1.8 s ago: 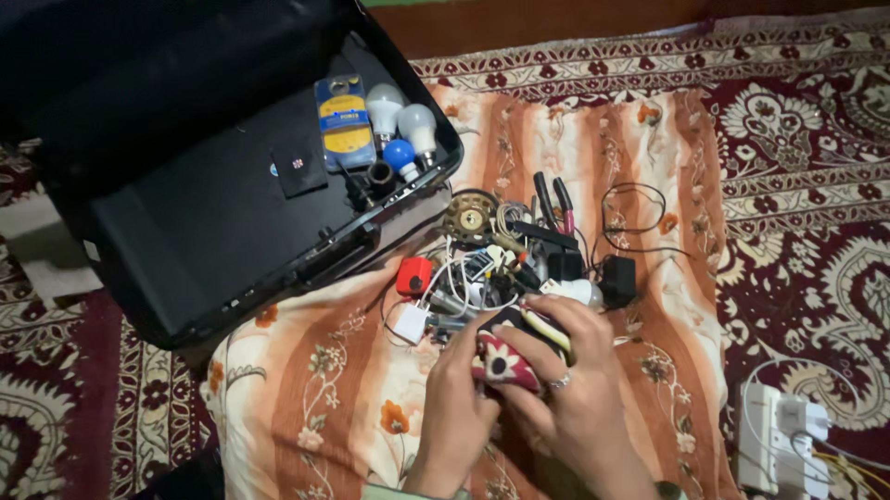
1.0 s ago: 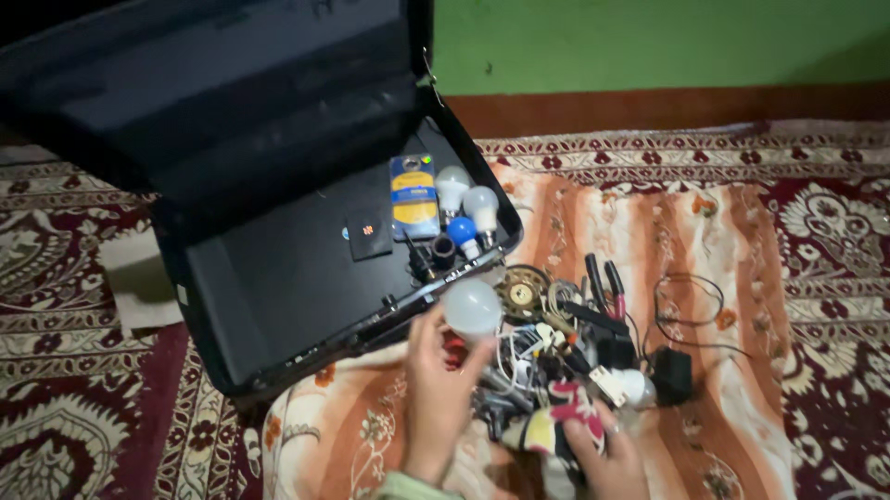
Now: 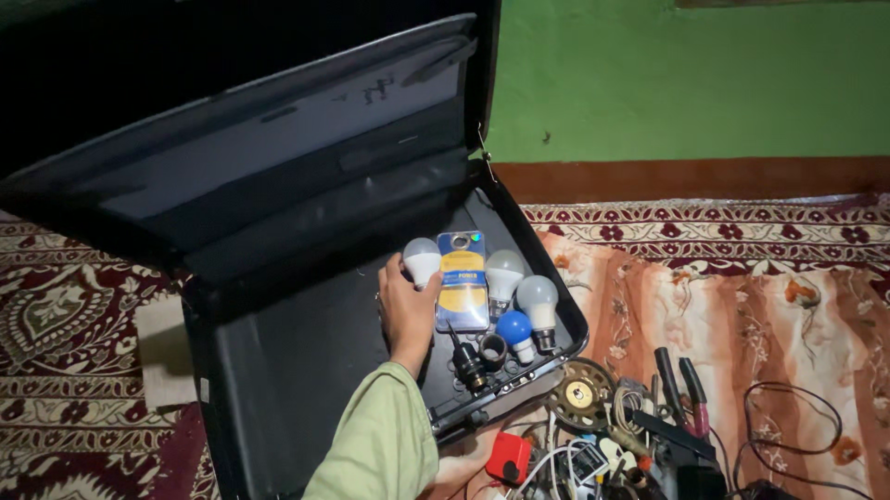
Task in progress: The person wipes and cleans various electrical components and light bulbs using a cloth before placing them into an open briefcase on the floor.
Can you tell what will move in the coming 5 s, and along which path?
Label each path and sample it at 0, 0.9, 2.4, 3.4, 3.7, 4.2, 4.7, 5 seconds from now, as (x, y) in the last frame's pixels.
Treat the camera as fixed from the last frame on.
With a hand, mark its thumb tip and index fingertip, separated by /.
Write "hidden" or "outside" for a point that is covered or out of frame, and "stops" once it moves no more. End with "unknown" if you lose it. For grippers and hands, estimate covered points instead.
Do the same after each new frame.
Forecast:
left hand: (439, 276)/(402, 256) (557, 381)/(537, 326) outside outside outside outside outside outside
right hand: (588, 482)/(598, 465) outside outside outside outside outside outside outside

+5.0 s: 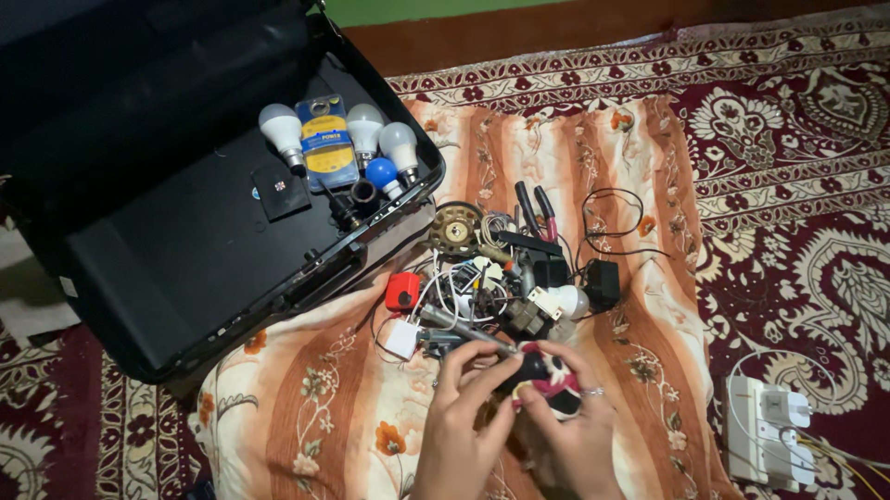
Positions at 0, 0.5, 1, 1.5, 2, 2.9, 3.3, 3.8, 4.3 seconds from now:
red, black and cream patterned cloth: (549, 381) (562, 396) (561, 390) (529, 371) (543, 360) (534, 369) (544, 368) (546, 374) (534, 388)
black bulb holder with brass rim: (516, 375) (524, 386) (524, 376) (489, 380) (516, 387) (518, 398) (519, 402) (504, 389) hidden
left hand: (513, 400)/(517, 356) (509, 404)/(510, 374) (512, 405)/(499, 369) (494, 397)/(489, 361) (516, 405)/(510, 367) (514, 402)/(506, 362) (529, 412)/(510, 380) (508, 397)/(511, 377) (478, 379)/(500, 367)
right hand: (523, 391)/(542, 347) (526, 412)/(543, 359) (534, 394)/(543, 351) (515, 405)/(522, 335) (531, 364)/(524, 341) (532, 386)/(533, 330) (532, 370)/(524, 360) (531, 386)/(532, 358) (514, 396)/(533, 348)

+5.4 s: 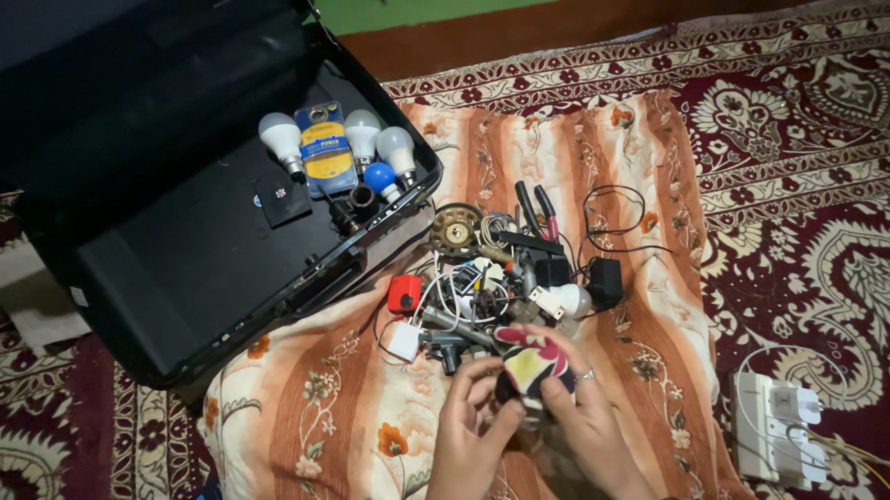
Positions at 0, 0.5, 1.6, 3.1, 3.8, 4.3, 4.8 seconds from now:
red, black and cream patterned cloth: (533, 364) (573, 357) (527, 388) (545, 376) (561, 379) (554, 390) (558, 395)
black bulb holder with brass rim: (506, 390) (495, 370) (484, 389) (502, 382) (490, 373) (488, 371) (496, 371)
left hand: (519, 403)/(503, 363) (489, 388)/(494, 357) (497, 396)/(500, 369) (507, 396)/(504, 364) (464, 382)/(475, 345) (480, 389)/(469, 352) (487, 384)/(476, 351)
right hand: (548, 376)/(535, 331) (597, 358)/(597, 330) (562, 407)/(562, 358) (543, 387)/(543, 352) (564, 379)/(575, 349) (532, 394)/(535, 365) (537, 397)/(540, 369)

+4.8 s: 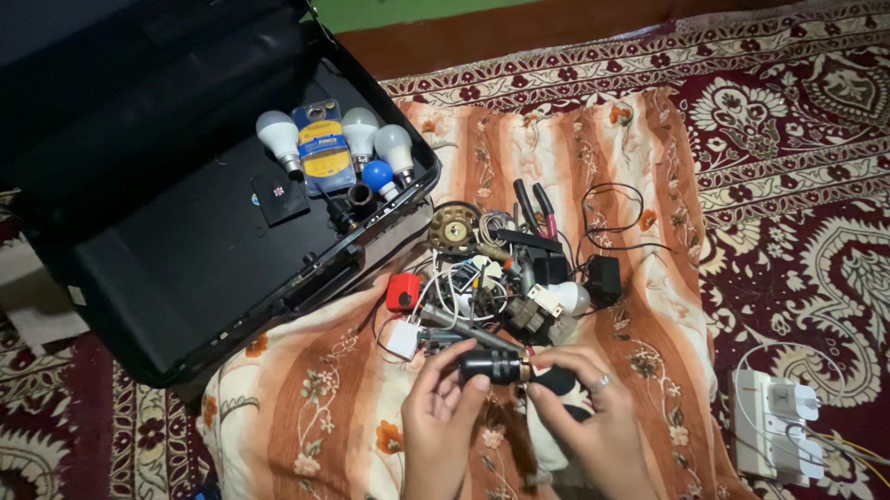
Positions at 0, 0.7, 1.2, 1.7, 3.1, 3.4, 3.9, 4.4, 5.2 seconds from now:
red, black and cream patterned cloth: (555, 390) (536, 405) (551, 400) (549, 402) (559, 401) (533, 381) (523, 372) (513, 369) (514, 378)
black bulb holder with brass rim: (494, 367) (477, 388) (485, 378) (466, 370) (484, 373) (485, 357) (496, 358) (475, 351) (493, 363)
left hand: (484, 379)/(474, 347) (446, 363)/(457, 380) (473, 375)/(474, 354) (443, 366)/(460, 352) (477, 390)/(469, 357) (481, 378)/(471, 357) (500, 392)/(490, 346) (492, 385)/(482, 343) (496, 387)/(495, 351)
right hand: (535, 392)/(537, 364) (527, 422)/(519, 391) (529, 397)/(532, 376) (547, 383)/(543, 363) (561, 380)/(551, 359) (547, 389)/(549, 349) (526, 374)/(520, 333) (513, 408)/(508, 368) (523, 388)/(512, 347)

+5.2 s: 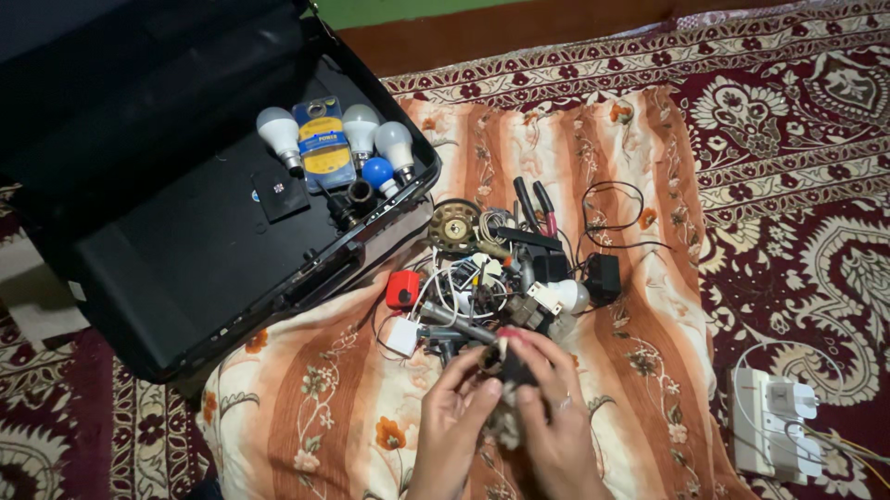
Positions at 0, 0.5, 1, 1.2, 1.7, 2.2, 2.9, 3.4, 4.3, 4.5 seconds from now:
red, black and cream patterned cloth: (515, 376) (515, 371) (524, 397) (536, 376) (511, 406) (526, 416) (537, 376) (503, 370) (507, 396) (508, 387)
black bulb holder with brass rim: (494, 361) (476, 363) (485, 366) (480, 358) (495, 367) (496, 376) (483, 356) (477, 348) (483, 362) (478, 356)
left hand: (497, 385)/(496, 349) (485, 380)/(479, 360) (472, 380)/(469, 350) (467, 369)/(466, 349) (499, 390)/(487, 352) (508, 397)/(490, 357) (490, 381)/(475, 347) (488, 384)/(489, 352) (489, 382)/(487, 346) (479, 374)/(480, 342)
right hand: (524, 386)/(513, 345) (510, 402)/(504, 366) (540, 364)/(512, 344) (548, 386)/(534, 349) (516, 378)/(505, 346) (536, 360)/(504, 355) (532, 396)/(530, 364) (503, 397)/(498, 351) (510, 381)/(506, 340) (502, 396)/(508, 345)

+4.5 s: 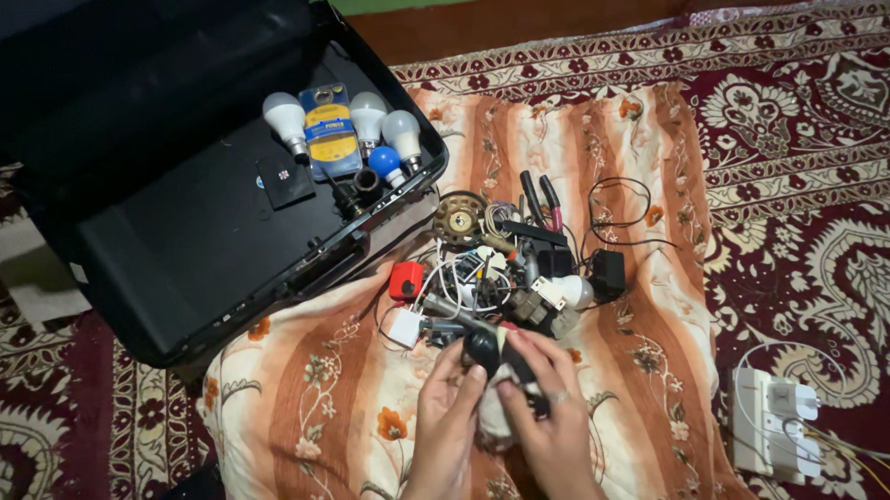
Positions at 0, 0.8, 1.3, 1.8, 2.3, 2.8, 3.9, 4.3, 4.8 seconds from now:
red, black and cream patterned cloth: (510, 382) (505, 384) (502, 376) (536, 379) (524, 392) (527, 430) (543, 436) (536, 371) (521, 352)
black bulb holder with brass rim: (481, 350) (479, 352) (472, 358) (462, 348) (471, 358) (484, 364) (490, 363) (486, 351) (498, 354)
left hand: (481, 368)/(482, 336) (487, 375)/(487, 342) (476, 370)/(480, 346) (450, 357)/(455, 339) (470, 363)/(468, 347) (481, 371)/(477, 345) (487, 377)/(479, 341) (494, 375)/(486, 336) (512, 376)/(501, 339)
right hand: (504, 390)/(512, 340) (509, 368)/(502, 334) (503, 392)/(495, 350) (523, 398)/(524, 359) (513, 403)/(520, 366) (525, 395)/(528, 375) (537, 386)/(528, 375) (530, 401)/(534, 361) (532, 361)/(519, 328)

